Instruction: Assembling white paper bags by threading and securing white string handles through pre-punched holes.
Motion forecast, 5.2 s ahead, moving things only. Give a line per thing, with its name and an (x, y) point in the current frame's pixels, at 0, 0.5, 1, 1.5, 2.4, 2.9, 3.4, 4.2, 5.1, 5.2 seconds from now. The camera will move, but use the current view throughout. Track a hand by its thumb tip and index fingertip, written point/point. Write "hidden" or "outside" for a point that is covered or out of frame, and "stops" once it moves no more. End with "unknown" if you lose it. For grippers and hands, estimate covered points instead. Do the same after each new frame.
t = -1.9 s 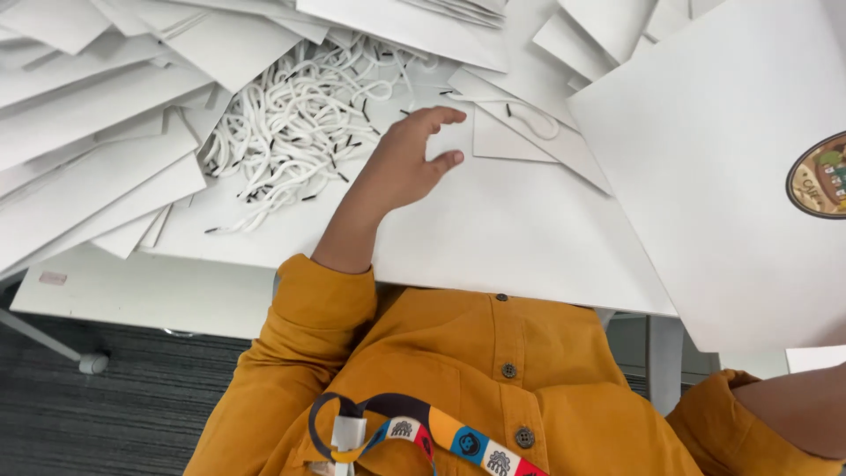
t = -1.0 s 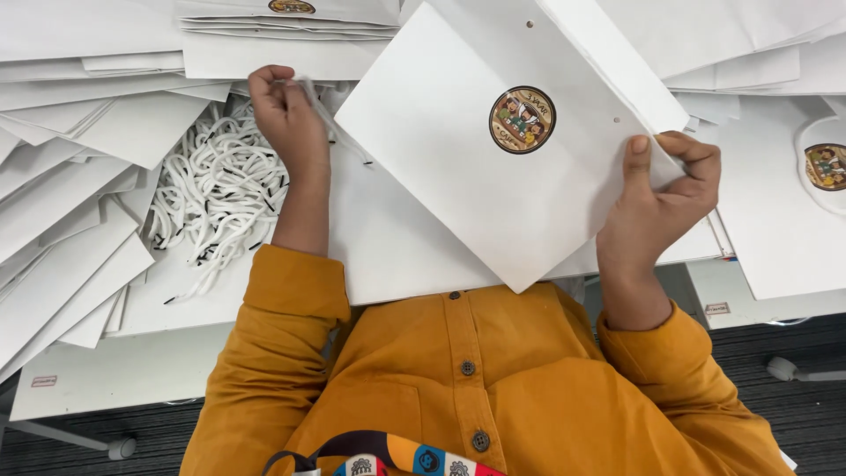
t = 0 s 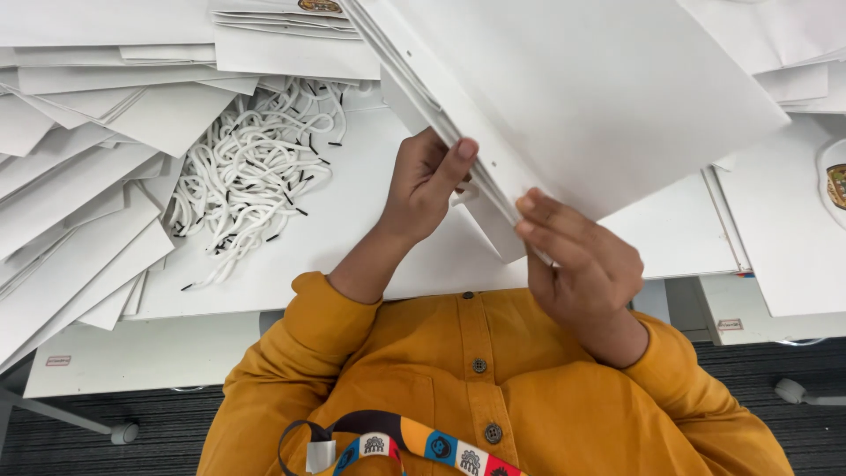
white paper bag with round logo: (562, 112) (499, 143) (499, 143) (499, 143) (499, 143) (497, 151) (561, 150) (510, 181) (425, 303) (411, 311)
white string handle with black tips: (460, 198) (416, 252) (485, 263) (537, 254) (553, 280) (558, 239) (562, 285) (499, 287) (612, 337) (590, 378)
left hand: (468, 149)/(475, 159) (421, 193)/(435, 165) (485, 260)/(485, 243) (494, 255)/(492, 233) (506, 269)/(501, 238) (487, 257)/(476, 234) (484, 240)/(462, 166) (443, 241)/(401, 159) (404, 272)/(429, 237) (406, 276)/(427, 250)
right hand: (525, 218)/(529, 227) (583, 172)/(617, 137) (502, 259)/(503, 226) (532, 256)/(538, 228) (579, 231)/(585, 231) (579, 180)/(609, 144) (566, 235)/(587, 217) (481, 304)/(481, 283) (589, 290)/(576, 276) (533, 287)/(511, 272)

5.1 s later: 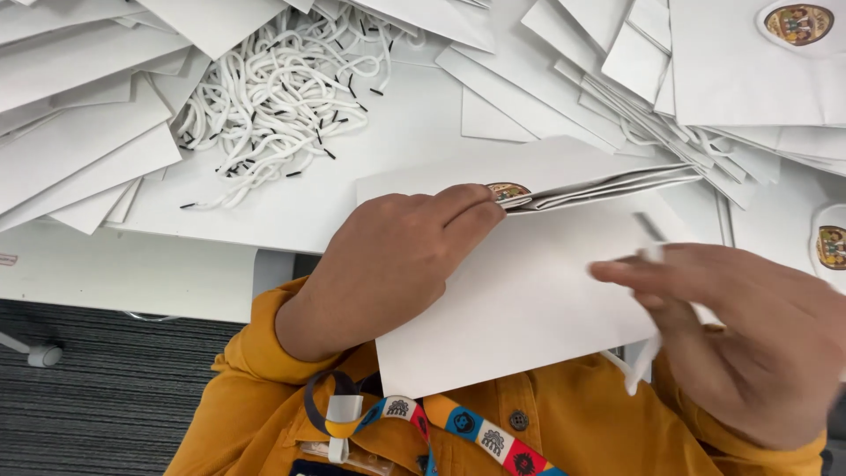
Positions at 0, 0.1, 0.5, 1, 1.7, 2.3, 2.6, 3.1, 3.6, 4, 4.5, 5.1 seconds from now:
white paper bag with round logo: (529, 258) (511, 264) (492, 251) (496, 241) (526, 230) (534, 224) (540, 219) (542, 213) (551, 206) (540, 225) (548, 224) (552, 217)
white string handle with black tips: (648, 337) (622, 372) (560, 274) (550, 267) (557, 267) (566, 256) (568, 245) (567, 241) (599, 352) (578, 262) (567, 272) (547, 273)
left hand: (453, 237)/(488, 207) (452, 242)/(480, 221) (444, 248)/(466, 233) (453, 250)/(468, 242) (464, 232)/(480, 223) (472, 245)/(483, 221) (496, 256)/(517, 229) (492, 244)/(509, 227) (472, 244)/(487, 216) (456, 223)/(466, 218) (473, 219)/(497, 194) (482, 226)/(498, 203)
right hand: (634, 289)/(626, 273) (575, 278)/(558, 259) (527, 243)/(534, 234) (521, 250)/(527, 241) (525, 237)/(538, 250) (544, 231)/(544, 233) (543, 227)/(548, 218) (544, 226)/(541, 210) (538, 225)/(529, 221) (536, 224)/(542, 217) (527, 237)/(536, 224) (512, 242)/(506, 229)

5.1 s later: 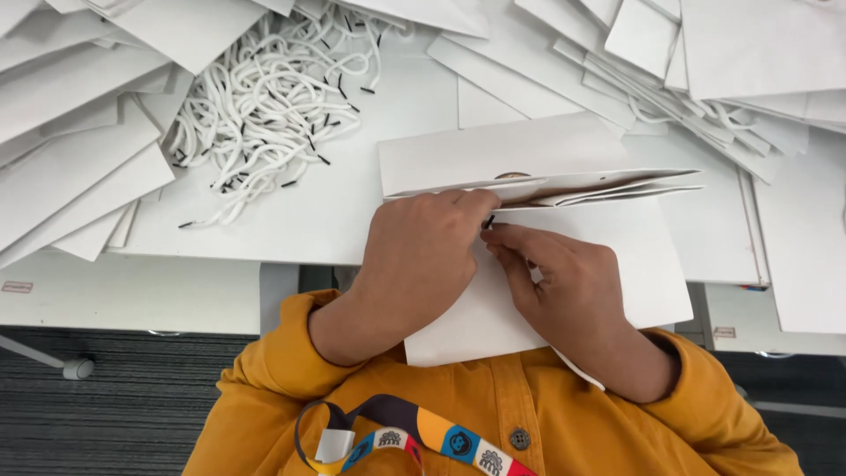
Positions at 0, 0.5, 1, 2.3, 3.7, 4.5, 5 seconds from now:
white paper bag with round logo: (535, 225) (540, 237) (537, 235) (522, 233) (522, 238) stops
white string handle with black tips: (539, 278) (539, 287) (510, 271) (540, 330) (501, 321) (569, 326) (589, 330)
left hand: (468, 233)/(483, 208) (474, 239)/(490, 218) (477, 241)/(485, 230) (456, 238)/(474, 229) (452, 243)/(470, 230) (445, 239)/(465, 215) (445, 250)/(481, 226)
right hand: (501, 247)/(493, 234) (503, 263)/(497, 241) (493, 283)/(496, 231) (504, 215)/(516, 212) (514, 340)/(520, 327) (646, 393)/(623, 354) (691, 397)/(664, 365)

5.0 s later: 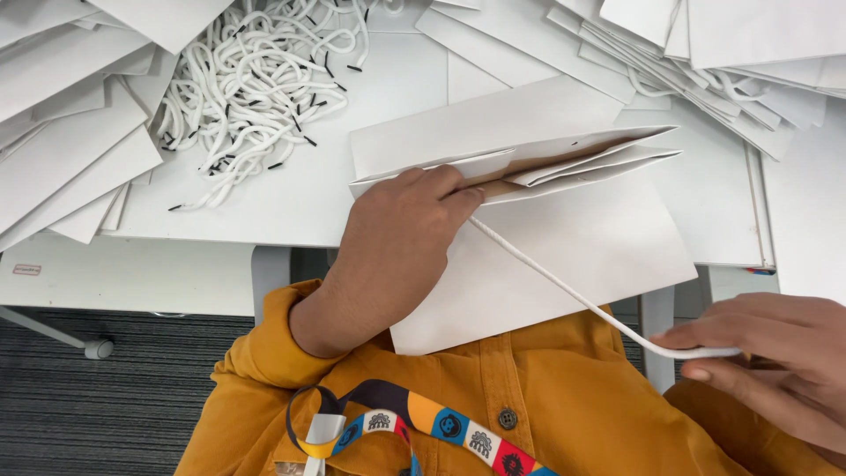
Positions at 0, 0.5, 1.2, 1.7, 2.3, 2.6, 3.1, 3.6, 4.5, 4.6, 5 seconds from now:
white paper bag with round logo: (520, 212) (506, 214) (487, 214) (474, 198) (491, 181) (491, 183) (483, 177) (499, 182) (482, 190) stops
white string handle with black tips: (588, 304) (486, 312) (461, 301) (500, 281) (532, 241) (557, 263) (543, 256) (536, 255) (544, 238) (541, 237) (539, 233)
left hand: (436, 225)/(474, 198) (418, 213)/(460, 189) (397, 186)/(423, 171) (402, 226)/(420, 198) (506, 275)/(507, 255) (514, 247)/(512, 237) (494, 209)/(510, 189) (499, 176)/(517, 172) (501, 179)/(512, 165) stops

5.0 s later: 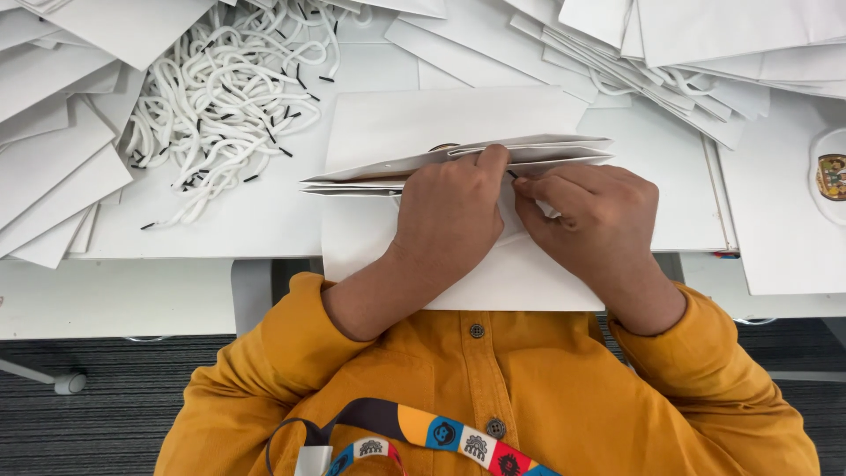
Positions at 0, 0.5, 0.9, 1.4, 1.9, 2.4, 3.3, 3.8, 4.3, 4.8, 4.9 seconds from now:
white string handle with black tips: (518, 230) (545, 209) (533, 217) (533, 226) (526, 232) (522, 236) (529, 223) (518, 243) (537, 265) (523, 315) (517, 317)
left hand: (480, 188)/(489, 172) (487, 194)/(501, 170) (486, 194)/(507, 180) (483, 201)/(506, 178) (480, 201)/(492, 186) (481, 202)/(486, 193) (481, 208)/(497, 192) (479, 205)/(490, 196) (479, 198)/(501, 173) (479, 200)/(497, 178) (487, 203)/(498, 181)
right hand: (520, 185)/(533, 196) (513, 183)/(530, 169) (518, 199)/(529, 193) (520, 188)/(534, 178) (519, 189)/(533, 181) (523, 194)/(535, 185) (516, 191)/(535, 191) (523, 207)/(537, 187) (537, 289)/(544, 245) (550, 357)/(551, 322) (546, 354)/(545, 320)

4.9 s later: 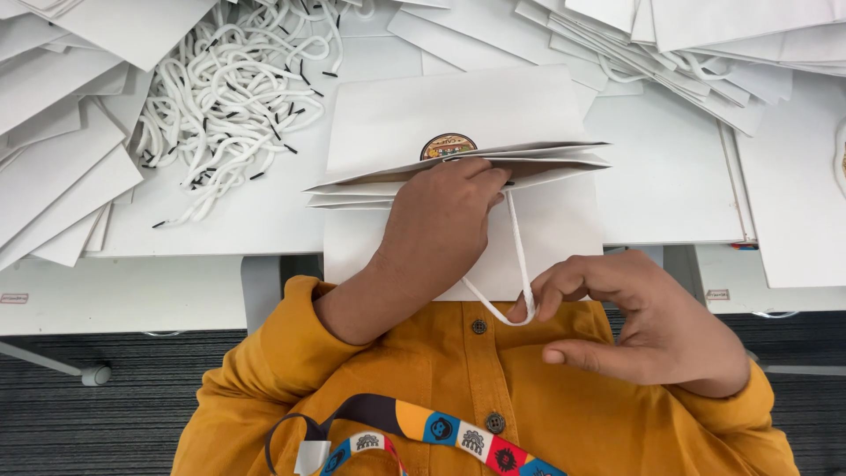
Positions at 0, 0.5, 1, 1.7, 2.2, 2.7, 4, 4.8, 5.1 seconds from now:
white string handle with black tips: (518, 320) (508, 321) (494, 301) stops
white string handle with black tips: hidden hidden hidden (274, 102) (262, 89) (239, 58) (493, 243) (614, 139) (584, 121)
left hand: (489, 199)/(501, 175) (431, 268)/(440, 236) (425, 286)/(428, 269) (294, 114)/(275, 100) (276, 88)/(267, 82) (244, 65)/(219, 22) (377, 233)/(382, 230) (420, 159)/(407, 96) (492, 183)/(499, 166)
right hand: (550, 355)/(549, 319) (547, 354)/(543, 322) (595, 255)/(612, 221) (577, 222)/(595, 216) (587, 227)/(607, 221) (586, 228)/(605, 221) (554, 311)/(555, 290) (740, 123)/(724, 57) (591, 126)/(580, 91)

